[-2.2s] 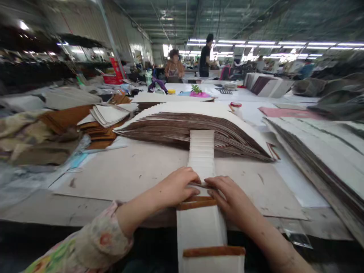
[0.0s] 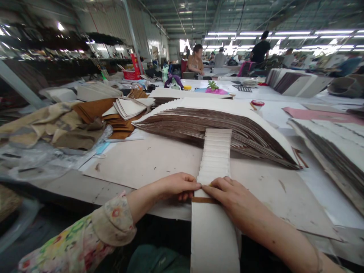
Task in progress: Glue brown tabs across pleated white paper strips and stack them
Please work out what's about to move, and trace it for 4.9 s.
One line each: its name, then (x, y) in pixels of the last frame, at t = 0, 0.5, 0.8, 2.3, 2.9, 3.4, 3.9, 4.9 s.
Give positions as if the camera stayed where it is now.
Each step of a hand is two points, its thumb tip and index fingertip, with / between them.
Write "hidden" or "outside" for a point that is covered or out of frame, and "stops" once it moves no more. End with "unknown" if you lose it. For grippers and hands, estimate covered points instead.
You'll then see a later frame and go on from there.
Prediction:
left hand: (207, 187)/(194, 193) (197, 188)/(192, 195) (205, 207)/(196, 195) (208, 206)/(206, 199) (206, 213)/(205, 201) (206, 218)/(208, 208) (207, 221)/(209, 209) (205, 219)/(207, 208)
right hand: (221, 199)/(203, 192) (223, 196)/(210, 191) (220, 192)/(210, 181) (229, 244)/(225, 233) (227, 209)/(227, 196) (223, 198)/(212, 200) (224, 201)/(212, 203) (210, 193)/(204, 195)

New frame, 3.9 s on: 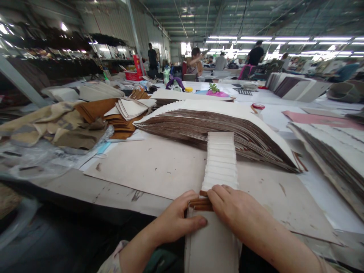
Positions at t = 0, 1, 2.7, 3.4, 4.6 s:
bunch of white strips with brown ends: (212, 241) (212, 241) (7, 112) (110, 156) (110, 156)
pair of white strips with brown ends: hidden hidden (210, 218) (210, 218) (216, 234)
left hand: (207, 223)/(210, 210) (206, 220)/(208, 210) (158, 120)/(159, 117) (192, 170)/(198, 165) (211, 206)/(212, 181)
right hand: (224, 203)/(213, 205) (211, 194)/(205, 197) (215, 201)/(212, 207) (218, 203)/(212, 205) (236, 223)/(241, 201)

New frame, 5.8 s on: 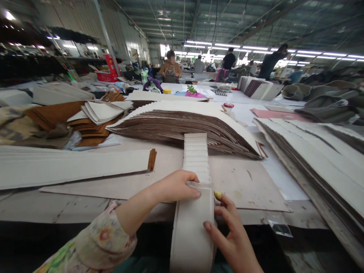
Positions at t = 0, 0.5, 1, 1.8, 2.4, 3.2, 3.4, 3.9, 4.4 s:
pair of white strips with brown ends: (192, 229) (196, 232) (194, 236) (198, 244) (199, 244) (196, 234) (196, 234) stops
left hand: (198, 195)/(198, 193) (196, 196)/(200, 192) (198, 193)/(205, 187) (199, 196)/(212, 195) (203, 203)/(209, 197) (196, 197)/(195, 192) (195, 196)/(195, 193) (189, 200)/(189, 191) (184, 201)/(184, 191)
right hand: (208, 224)/(209, 215) (215, 232)/(220, 225) (207, 218)/(202, 212) (208, 217)/(204, 215) (210, 213)/(206, 207) (209, 201)/(200, 186) (204, 199)/(197, 188) (196, 200)/(197, 198) (194, 199)/(185, 192)

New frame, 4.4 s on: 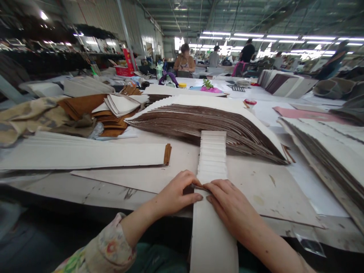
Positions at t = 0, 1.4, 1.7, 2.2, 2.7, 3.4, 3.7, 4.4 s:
pair of white strips with brown ends: (212, 235) (209, 239) (209, 239) (213, 241) (216, 245) (215, 242) (216, 238) (214, 234)
left hand: (202, 199)/(201, 189) (206, 182)/(202, 186) (219, 183)/(219, 172) (219, 185)/(229, 183) (224, 189)/(229, 191) (222, 190)/(229, 191) (210, 187)/(214, 184) (209, 187)/(211, 189)
right hand: (212, 198)/(202, 190) (212, 207)/(205, 192) (216, 211)/(207, 194) (217, 211)/(208, 194) (218, 211)/(212, 200) (223, 204)/(215, 200) (221, 196)/(217, 183) (214, 194)/(213, 189)

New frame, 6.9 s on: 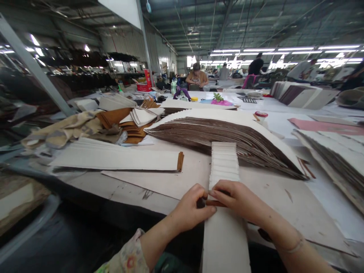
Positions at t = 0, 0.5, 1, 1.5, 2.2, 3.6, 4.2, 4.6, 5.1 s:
pair of white strips with brown ends: (225, 239) (178, 201) (145, 175) (121, 155) (127, 158) stops
single white strip with brown end: hidden (230, 231) (230, 231) (230, 231) (230, 231) (228, 238) (232, 244) (236, 246) (238, 251)
right hand: (212, 190)/(213, 199) (219, 188)/(214, 195) (223, 204)/(217, 205) (225, 205)/(217, 202) (242, 215)/(247, 196) (241, 221)/(237, 219) (240, 219)/(239, 217) (245, 221)/(240, 214) (246, 220)/(241, 213)

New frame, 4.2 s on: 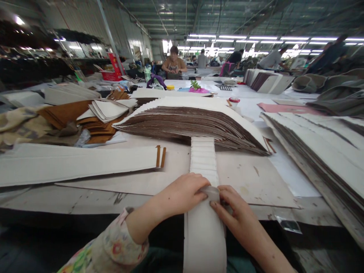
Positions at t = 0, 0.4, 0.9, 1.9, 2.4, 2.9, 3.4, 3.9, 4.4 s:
single white strip with brown end: (205, 231) (208, 233) (210, 237) (206, 235) (203, 234) (201, 236) (199, 229) (199, 232) (200, 234)
left hand: (205, 196)/(212, 193) (205, 192)/(217, 190) (206, 195)/(217, 196) (199, 197)/(199, 192) (200, 197)/(197, 197) (191, 202)/(191, 190) (189, 201)/(190, 198) (191, 187)/(182, 198) (188, 194)/(183, 199)
right hand: (215, 203)/(214, 202) (219, 204)/(215, 198) (220, 203)/(216, 197) (213, 200)/(206, 185) (206, 198)/(201, 193) (203, 196)/(192, 191) (205, 198)/(192, 193) (207, 202)/(191, 195) (205, 205)/(196, 195)

